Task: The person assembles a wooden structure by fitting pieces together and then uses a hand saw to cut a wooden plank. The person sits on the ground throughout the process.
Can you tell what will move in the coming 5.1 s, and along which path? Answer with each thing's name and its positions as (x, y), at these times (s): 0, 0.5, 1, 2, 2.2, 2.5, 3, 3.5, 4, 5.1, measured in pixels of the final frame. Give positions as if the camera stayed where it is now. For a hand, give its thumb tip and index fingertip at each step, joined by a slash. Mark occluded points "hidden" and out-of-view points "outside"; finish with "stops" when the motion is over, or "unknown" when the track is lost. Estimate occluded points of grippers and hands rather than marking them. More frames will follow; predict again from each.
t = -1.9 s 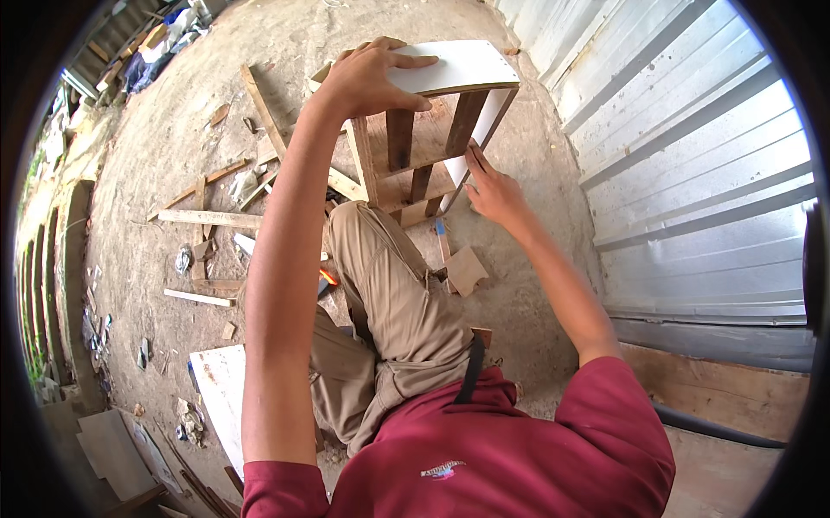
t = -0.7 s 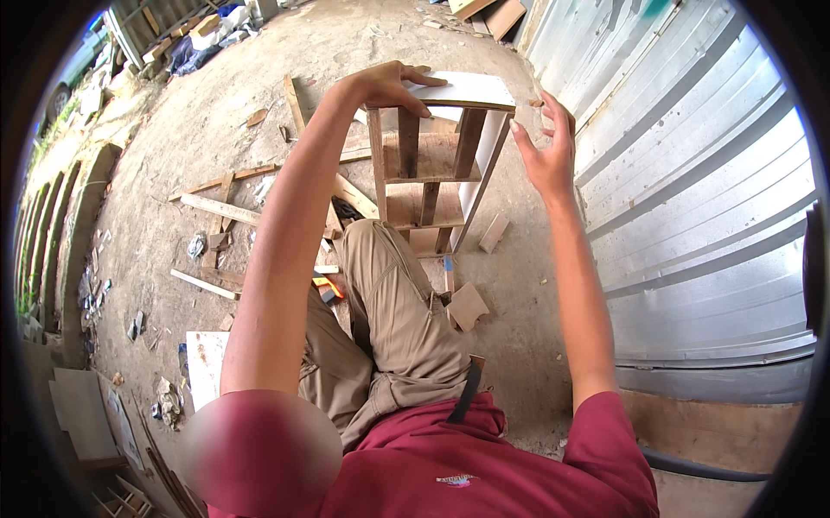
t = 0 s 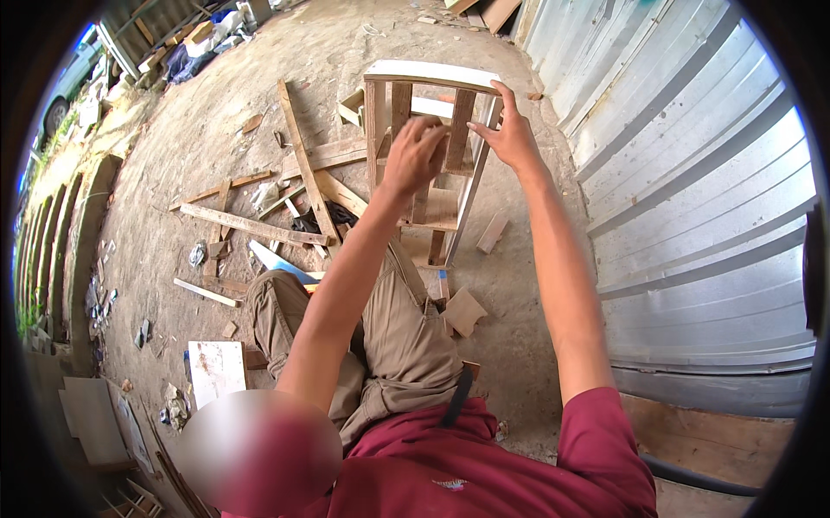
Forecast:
left hand: (448, 144)/(450, 125) (457, 171)/(443, 159) (459, 173)/(446, 171) (449, 178)/(442, 166) (449, 177)/(443, 160) (457, 115)/(457, 124) (460, 101)/(469, 114) (402, 138)/(375, 117) (402, 112)/(390, 116) (365, 144)/(344, 125)
right hand: (472, 125)/(494, 83) (472, 122)/(495, 82) (477, 125)/(500, 88) (477, 123)/(497, 92) (476, 122)/(496, 90) (475, 128)/(495, 96) (474, 134)/(494, 99) (473, 132)/(492, 100) (472, 139)/(491, 103) (486, 126)/(500, 92)

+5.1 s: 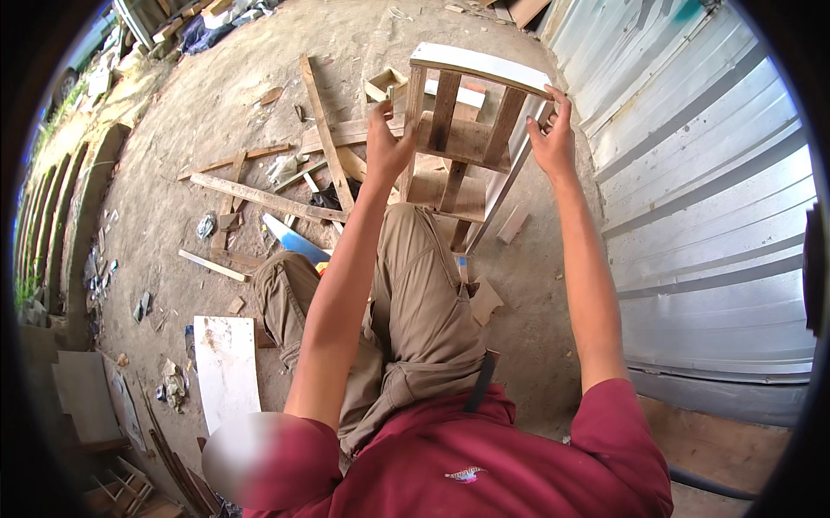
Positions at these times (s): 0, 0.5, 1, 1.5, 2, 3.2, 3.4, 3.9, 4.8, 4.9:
wooden shelf unit with white top: (464, 153) (468, 151) (464, 157) (425, 69) (114, 210) (145, 427) (147, 421) (149, 402) (140, 406) (135, 403)
left hand: (409, 122)/(388, 101) (423, 124)/(416, 90) (420, 141)/(412, 108) (347, 41)/(331, 25) (69, 220)/(59, 221) (160, 438)/(146, 440) (179, 428)/(155, 435) (186, 422)/(169, 429) (184, 442)/(175, 428) (180, 442)/(176, 427)
right hand: (531, 120)/(548, 89) (534, 117)/(551, 85) (507, 164)/(516, 168) (491, 34)/(496, 22) (166, 82)/(177, 67) (96, 343)/(100, 324) (97, 346)/(103, 327) (181, 348)/(178, 329) (157, 310)/(152, 320) (153, 310)/(150, 315)

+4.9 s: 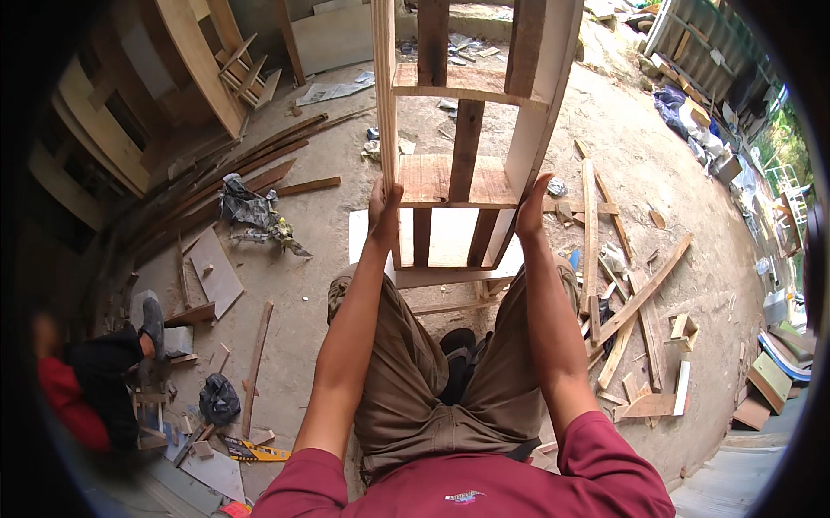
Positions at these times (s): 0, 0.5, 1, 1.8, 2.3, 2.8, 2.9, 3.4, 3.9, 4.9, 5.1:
wooden shelf unit with white top: (467, 142) (457, 184) (442, 224) stops
left hand: (396, 187)/(397, 176) (394, 205)/(419, 223) (396, 246)/(404, 248) (431, 226)/(409, 209) (456, 216)/(421, 188) (446, 202)/(430, 200) (443, 213)/(434, 213) (418, 239)/(413, 228) (438, 308)/(382, 260) (415, 256)/(391, 240) (403, 252)/(390, 247)
right hand: (548, 172)/(521, 155) (525, 188)/(509, 198) (502, 221)/(493, 237) (512, 241)/(492, 247) (511, 244)/(492, 247) (511, 243)/(491, 247) (510, 242)/(490, 246) (529, 234)/(524, 226) (475, 294)/(516, 251) (492, 250)/(502, 233) (493, 249)/(506, 238)

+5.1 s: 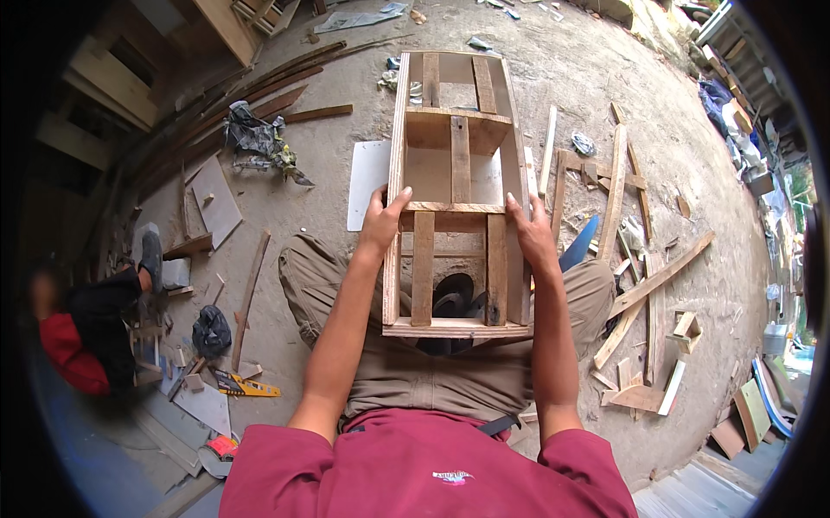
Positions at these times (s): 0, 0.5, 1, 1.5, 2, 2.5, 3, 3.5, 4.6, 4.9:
wooden shelf unit with white top: (459, 171) (462, 163) (508, 89) (542, 39) (495, 52) (487, 62) (478, 67) (479, 69) (477, 41) (479, 37)
left hand: (410, 189)/(398, 181) (413, 186)/(412, 180) (428, 144)/(390, 95) (521, 161)/(445, 90) (341, 82)/(356, 81) (447, 31)/(437, 21) (438, 28)/(443, 31) (332, 78)/(345, 87) (414, 71)/(402, 61) (413, 65)/(404, 60)
right hand: (511, 200)/(528, 191) (518, 180)/(505, 179) (582, 116)/(595, 108) (667, 17)/(576, 9) (639, 51)/(582, 42) (605, 42)/(566, 53) (561, 80)/(563, 66) (548, 89)/(575, 69) (533, 93)/(539, 93) (528, 82)/(535, 93)

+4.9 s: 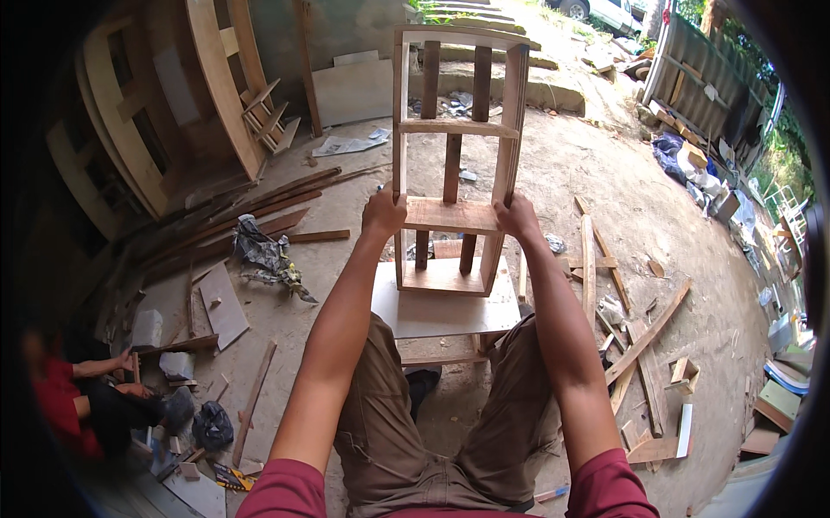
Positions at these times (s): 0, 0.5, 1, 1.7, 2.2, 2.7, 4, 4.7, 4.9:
wooden shelf unit with white top: (454, 166) (454, 165) (452, 164) (456, 167) (459, 167) (458, 170) (456, 182) stops
left hand: (404, 196)/(396, 190) (406, 197)/(399, 198) (405, 190)/(403, 194) (416, 214)/(405, 197) (416, 216)/(406, 198) (408, 208)/(402, 188) stops

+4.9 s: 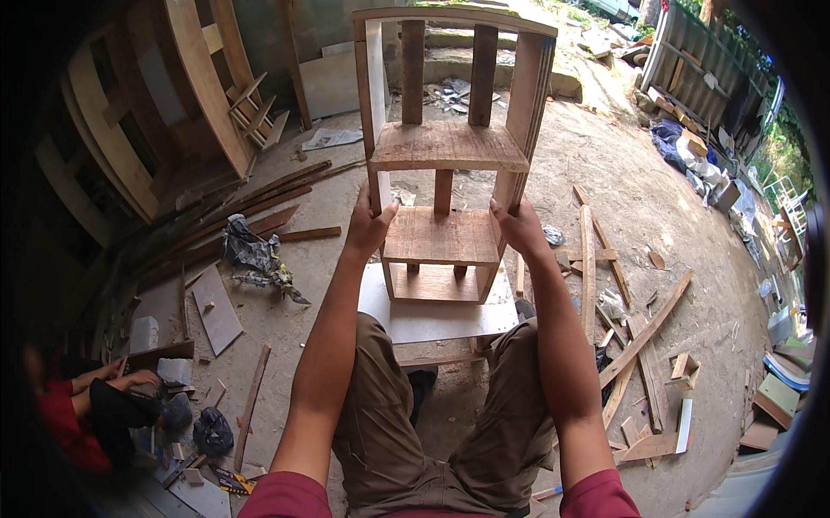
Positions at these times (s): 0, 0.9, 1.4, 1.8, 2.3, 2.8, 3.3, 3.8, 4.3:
wooden shelf unit with white top: (445, 179) (446, 180) (445, 183) (446, 183) (448, 184) (438, 202) (410, 171) (402, 190) (461, 198)
left hand: (393, 207)/(385, 178) (387, 217)/(388, 183) (386, 217)/(389, 183) (387, 218)/(389, 186) (394, 189)/(377, 166) (402, 216)/(389, 202) (372, 184)/(359, 178) (371, 210)/(363, 209) (428, 208)/(422, 205)
right hand: (491, 203)/(498, 197) (491, 206)/(497, 200) (492, 206)/(497, 200) (492, 206)/(499, 203) (541, 187)/(558, 172) (530, 99)/(540, 108) (475, 105)/(487, 103) (441, 141)/(450, 143) (499, 154)/(504, 157)

